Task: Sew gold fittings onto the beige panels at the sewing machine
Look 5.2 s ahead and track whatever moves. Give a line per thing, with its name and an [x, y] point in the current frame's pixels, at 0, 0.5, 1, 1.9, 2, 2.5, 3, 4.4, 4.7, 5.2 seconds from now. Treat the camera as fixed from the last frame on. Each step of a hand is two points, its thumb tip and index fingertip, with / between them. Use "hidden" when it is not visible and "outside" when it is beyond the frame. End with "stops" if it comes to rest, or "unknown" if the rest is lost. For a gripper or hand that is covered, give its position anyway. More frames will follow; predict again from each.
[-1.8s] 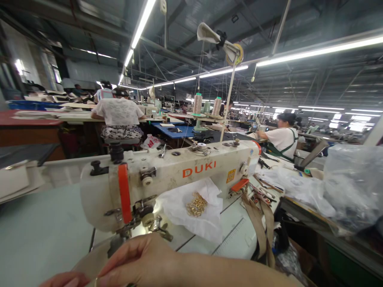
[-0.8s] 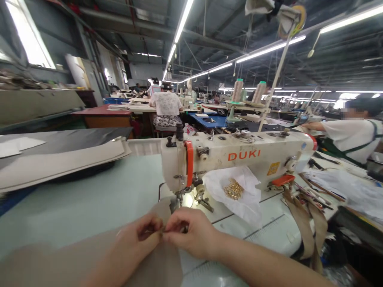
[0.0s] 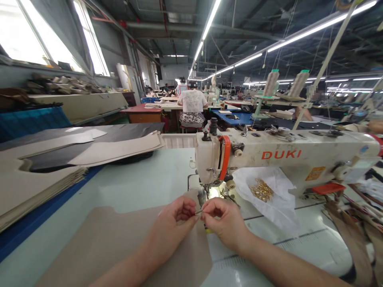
beige panel: [126, 251] [126, 251] [126, 251] [126, 251] [126, 251] [126, 251] [126, 251] [126, 251] [125, 277] [128, 276]
left hand: [197, 217]/[196, 211] [192, 215]/[195, 216] [193, 214]/[190, 217] [196, 214]/[193, 214] [196, 214]/[193, 215] [195, 215]/[197, 216] [191, 215]/[192, 214] [195, 213]/[197, 221] stops
right hand: [204, 216]/[205, 218] [205, 215]/[206, 218] [205, 215]/[206, 218] [201, 216]/[201, 213] [201, 217]/[198, 215] [205, 214]/[201, 219] [207, 214]/[204, 220] [203, 208]/[201, 216] [207, 218]/[206, 222] [211, 231]/[211, 231]

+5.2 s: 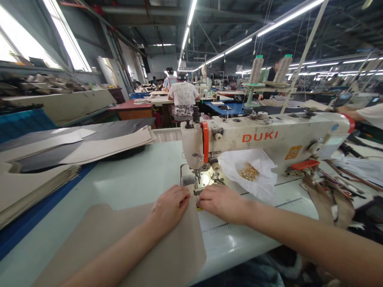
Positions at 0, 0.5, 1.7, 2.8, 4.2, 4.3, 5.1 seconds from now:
beige panel: [126, 246] [126, 243] [130, 234] [128, 241] [148, 208] [149, 206] [146, 215]
short beige strip: [192, 194] [191, 193] [193, 192] [192, 193] [198, 179] stops
left hand: [187, 196]/[190, 201] [187, 196]/[191, 201] [191, 193]/[193, 199] [189, 197]/[196, 196] [197, 182]/[202, 182] stops
right hand: [201, 210]/[202, 210] [194, 219]/[199, 215] [194, 217]/[196, 220] [193, 207]/[194, 207] [202, 192]/[201, 191] [203, 192]/[201, 191] [202, 196]/[202, 195]

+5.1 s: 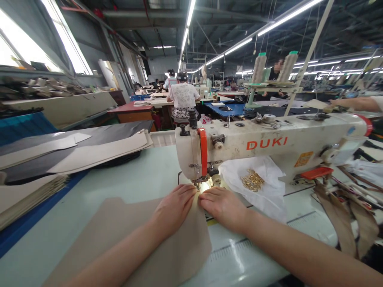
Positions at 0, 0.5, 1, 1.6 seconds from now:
beige panel: [135, 239] [136, 237] [138, 232] [139, 237]

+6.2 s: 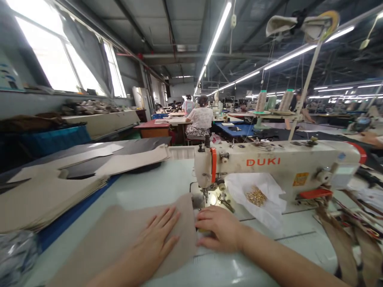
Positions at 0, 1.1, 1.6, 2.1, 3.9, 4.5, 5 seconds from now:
beige panel: [132, 246] [164, 216] stops
small gold ring fitting: hidden hidden hidden hidden hidden [222, 202] [207, 206]
left hand: [178, 237]/[183, 214] outside unknown
right hand: [197, 249]/[194, 234] [201, 243]/[195, 238] [201, 242]/[197, 240] [200, 232]/[195, 230] [250, 189]/[247, 190] [227, 205]/[228, 201] [208, 206]/[212, 204]

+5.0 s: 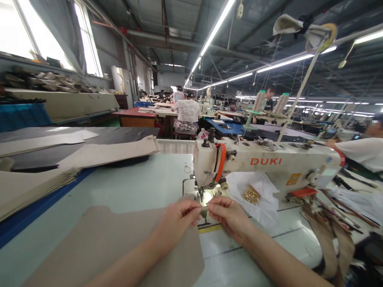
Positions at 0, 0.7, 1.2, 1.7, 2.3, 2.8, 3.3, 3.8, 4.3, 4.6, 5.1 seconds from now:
small gold ring fitting: [207, 206] [208, 211] [205, 210] [201, 213] [200, 208] [194, 213] [193, 211] [196, 208] stops
short beige strip: [203, 208] [204, 213] [202, 209] [198, 213] [196, 209] [196, 213] [195, 211] [198, 208] stops
left hand: [201, 208]/[203, 213] [207, 213]/[203, 219] [207, 212]/[200, 217] [207, 211]/[197, 215] [204, 208]/[197, 209] [195, 217]/[190, 218] [192, 214]/[189, 217] [199, 210]/[194, 213] [196, 210]/[194, 210] [197, 210]/[198, 208] [197, 211]/[197, 216]
right hand: [210, 206]/[211, 204] [210, 209]/[209, 209] [207, 207]/[204, 209] [199, 215]/[201, 211] [201, 208]/[202, 207] [193, 225]/[196, 212] [199, 214]/[198, 215] [201, 214]/[201, 215] [200, 212]/[201, 211] [201, 213]/[202, 216] [202, 212]/[198, 215]

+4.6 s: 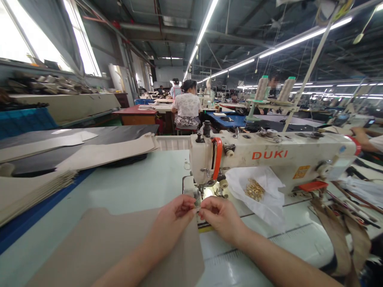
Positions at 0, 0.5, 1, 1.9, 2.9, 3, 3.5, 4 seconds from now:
beige panel: [123, 249] [123, 249] [123, 249] [123, 249] [124, 270] [124, 268] stops
small gold ring fitting: [196, 210] [197, 209] [199, 210] [188, 211] hidden hidden hidden hidden
left hand: [195, 210]/[196, 207] [195, 211]/[195, 216] [195, 213]/[197, 214] [189, 222]/[192, 210] [190, 211]/[193, 218] stops
right hand: [200, 213]/[201, 216] [201, 211]/[197, 215] [204, 215]/[202, 220] [192, 213]/[197, 217] [205, 211]/[201, 215] [204, 214]/[203, 219] [203, 215]/[204, 220] [213, 245]/[211, 242]

